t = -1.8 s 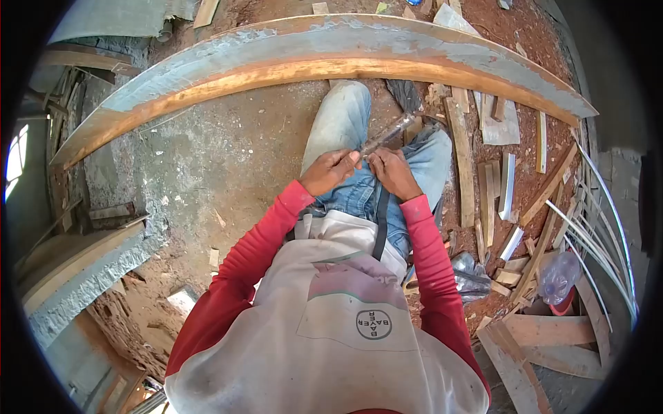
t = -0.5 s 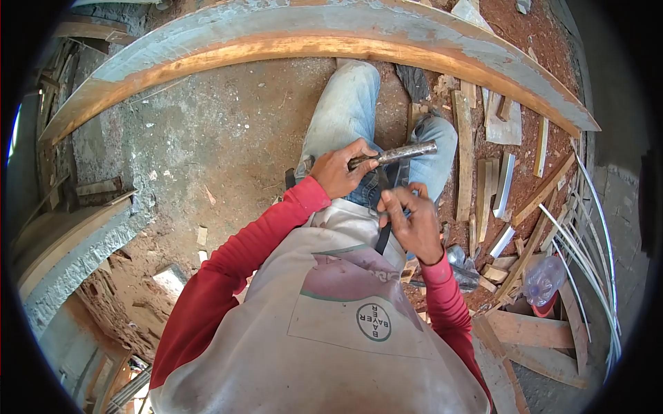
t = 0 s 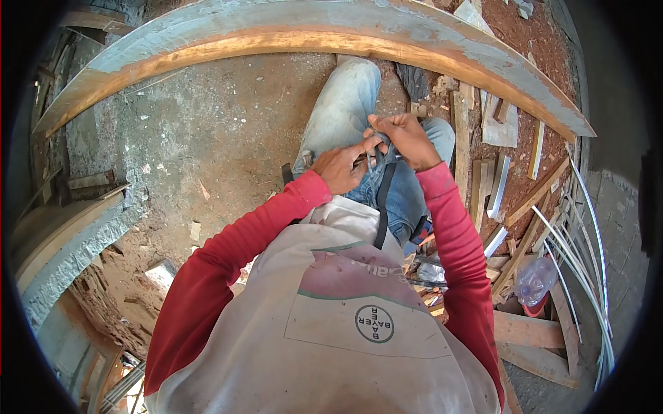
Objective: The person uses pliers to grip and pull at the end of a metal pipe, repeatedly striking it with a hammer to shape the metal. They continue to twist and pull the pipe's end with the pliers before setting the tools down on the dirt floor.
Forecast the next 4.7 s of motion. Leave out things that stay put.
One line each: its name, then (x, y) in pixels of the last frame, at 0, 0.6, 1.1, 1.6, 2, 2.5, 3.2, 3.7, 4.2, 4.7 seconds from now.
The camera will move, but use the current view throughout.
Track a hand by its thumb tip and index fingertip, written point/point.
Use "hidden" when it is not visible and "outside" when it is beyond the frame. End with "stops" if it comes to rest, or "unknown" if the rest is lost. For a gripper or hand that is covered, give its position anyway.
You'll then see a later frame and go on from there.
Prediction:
hammer with metal pipe handle: (363, 158) (364, 165) (366, 171) (369, 168) (328, 158) (372, 111) (346, 72) (376, 129) (388, 141) (384, 153)
black rubber strip: (378, 157) (386, 156) (385, 162) (411, 145) (386, 123) (426, 160) (375, 96) (398, 167) (393, 158) (396, 142)
left hand: (367, 162)/(375, 143) (367, 169)/(369, 157) (376, 175)/(374, 153) (376, 176)/(373, 160) (330, 168)/(324, 147) (368, 117)/(368, 106) (356, 86)/(349, 67) (379, 139)/(375, 136) (381, 150)/(371, 146) (381, 158)/(374, 149)
right hand: (370, 119)/(367, 135) (368, 127)/(366, 131) (367, 137)/(368, 141) (403, 124)/(432, 132) (425, 93)/(431, 81) (421, 114)/(404, 79) (378, 115)/(383, 131) (404, 197)/(404, 209) (390, 169)/(394, 189) (393, 98)/(387, 101)

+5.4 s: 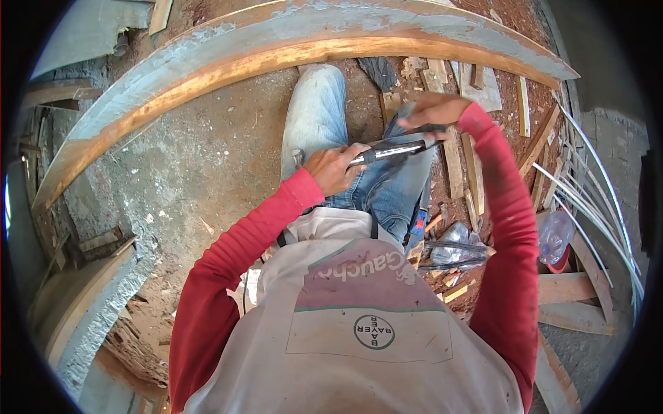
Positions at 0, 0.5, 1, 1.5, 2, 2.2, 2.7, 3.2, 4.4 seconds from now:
hammer with metal pipe handle: (360, 157) (338, 139) (338, 123) (353, 114) (360, 120) (360, 127) (362, 136) (361, 157) (352, 131)
black rubber strip: (403, 132) (382, 137) (385, 180) (375, 133) (382, 151) (374, 110) (387, 128) (416, 120) (381, 166)
left hand: (361, 168)/(366, 148) (352, 154)/(355, 129) (347, 135)/(349, 122) (358, 125)/(356, 107) (355, 131)/(355, 111) (354, 133)/(355, 115) (368, 147)/(376, 122) (370, 170)/(372, 148) (356, 140)/(352, 124)
right hand: (402, 127)/(422, 135) (397, 135)/(381, 108) (369, 131)/(367, 133) (384, 148)/(389, 162) (398, 130)/(398, 158) (373, 69)/(372, 89) (373, 93)/(368, 95) (443, 58)/(458, 50) (394, 196)/(396, 213)

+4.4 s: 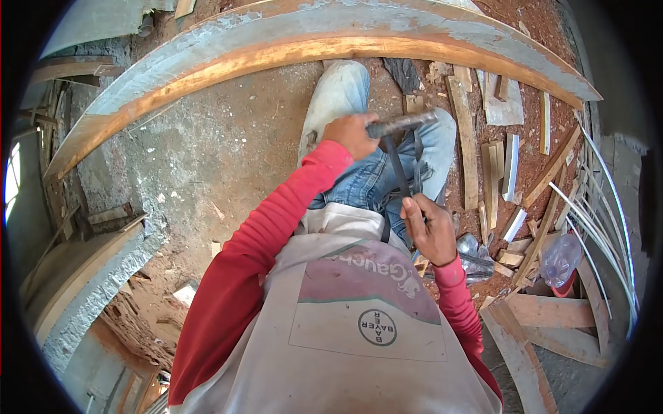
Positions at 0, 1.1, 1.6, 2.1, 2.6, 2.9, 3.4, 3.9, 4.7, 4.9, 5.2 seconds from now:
hammer with metal pipe handle: (372, 130) (379, 149) (358, 133) (372, 119) (381, 113) (383, 118) (380, 121) (382, 132) (342, 114) (346, 117) (364, 122)
black rubber strip: (398, 169) (439, 131) (393, 141) (393, 133) (410, 150) (406, 154) (401, 106) (460, 126) (374, 120) (369, 124) (382, 130)
left hand: (376, 140)/(373, 124) (383, 161)/(393, 140) (374, 144)/(374, 121) (381, 134)/(377, 118) (386, 121)/(383, 106) (386, 126)/(384, 107) (385, 129)/(379, 111) (392, 142)/(393, 125) (364, 124)/(362, 113) (366, 128)/(364, 119) (378, 133)/(376, 112)
right hand: (408, 200)/(408, 218) (445, 118)/(456, 135) (382, 143)/(380, 124) (399, 146)/(408, 156) (414, 178)/(416, 192) (421, 182)/(417, 204) (397, 62)/(390, 65) (444, 74)/(453, 93) (371, 126)/(370, 107) (373, 127)/(372, 124) (384, 131)/(388, 141)

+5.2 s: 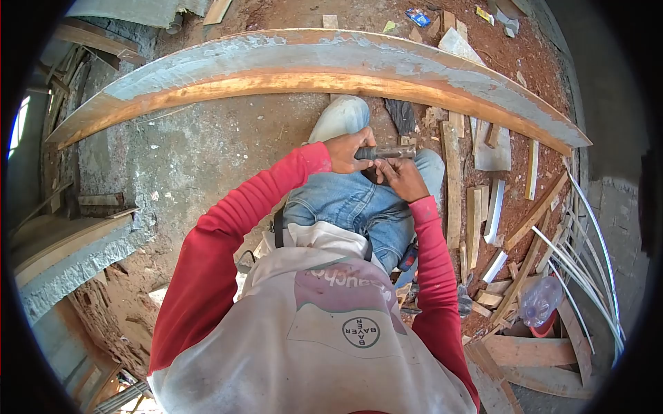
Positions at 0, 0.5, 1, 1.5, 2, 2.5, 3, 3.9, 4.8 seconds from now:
black rubber strip: (376, 162) (390, 184) (391, 137) (398, 149) (430, 139) (374, 159) (388, 177) (397, 154) (373, 151)
right hand: (377, 164)/(380, 173) (394, 215)/(394, 229) (403, 95)/(397, 108) (396, 111)/(395, 111) (475, 110)/(475, 97) (375, 166)/(376, 173) (391, 197)/(394, 206) (402, 120)/(397, 122) (375, 156)/(374, 150)

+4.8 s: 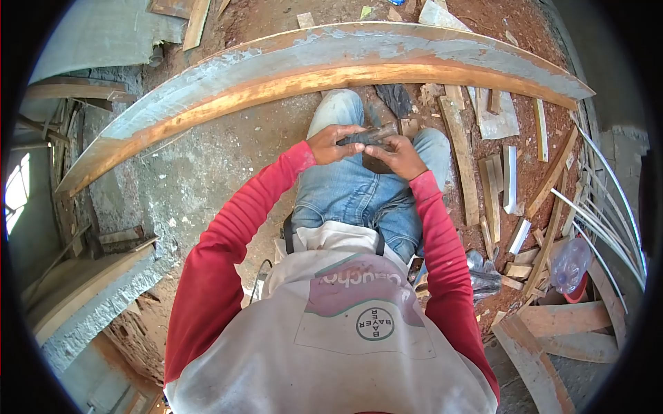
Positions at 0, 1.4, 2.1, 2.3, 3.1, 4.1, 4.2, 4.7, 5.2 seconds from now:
hammer with metal pipe handle: (345, 140) (364, 144) (356, 136) (351, 133) (357, 135) (354, 136) stops
black rubber strip: (368, 142) (390, 134) (388, 135) (375, 135) (385, 147) (399, 111) (399, 130) (376, 139) (402, 146)
left hand: (365, 147)/(369, 135) (374, 153)/(375, 123) (374, 142)/(376, 126) (369, 138)/(372, 124) (369, 143)/(363, 133) (373, 143)/(378, 124) (371, 142)/(376, 122) (370, 142)/(375, 123) (389, 145)/(384, 128)
right hand: (371, 147)/(369, 140) (388, 94)/(385, 94) (394, 140)/(388, 124) (376, 142)/(373, 139) (397, 155)/(396, 178) (431, 96)/(440, 85) (413, 121)/(412, 99) (382, 144)/(384, 152) (403, 155)/(406, 166)

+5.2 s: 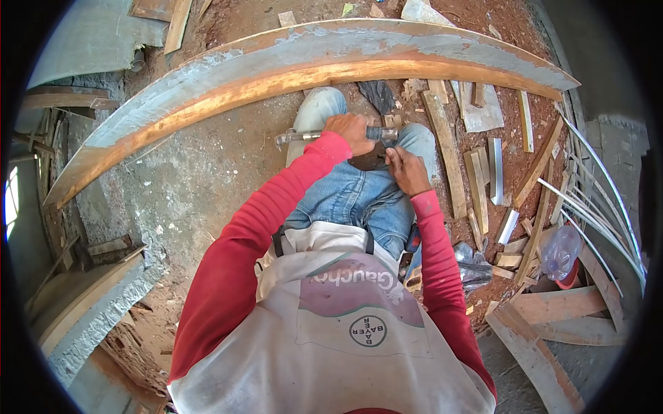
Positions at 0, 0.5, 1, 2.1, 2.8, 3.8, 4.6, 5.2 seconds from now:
hammer with metal pipe handle: (337, 135) (336, 128) (331, 140) (344, 142) (335, 104) (331, 137) (342, 126) (334, 126)
black rubber strip: (387, 143) (387, 166) (388, 122) (394, 135) (373, 124) (380, 135) (377, 131) (387, 149)
left hand: (374, 142)/(369, 125) (368, 132)/(358, 125) (366, 155)/(364, 143) (384, 155)/(390, 138) (359, 105)/(361, 100) (370, 145)/(370, 130) (372, 133)/(376, 122) (373, 122)/(363, 115)
right hand: (389, 152)/(392, 162) (391, 207)/(392, 221) (392, 77)/(383, 80) (409, 117)/(399, 112) (373, 140)/(371, 153) (382, 104)/(374, 111) (379, 139)/(371, 140) (397, 179)/(394, 195)

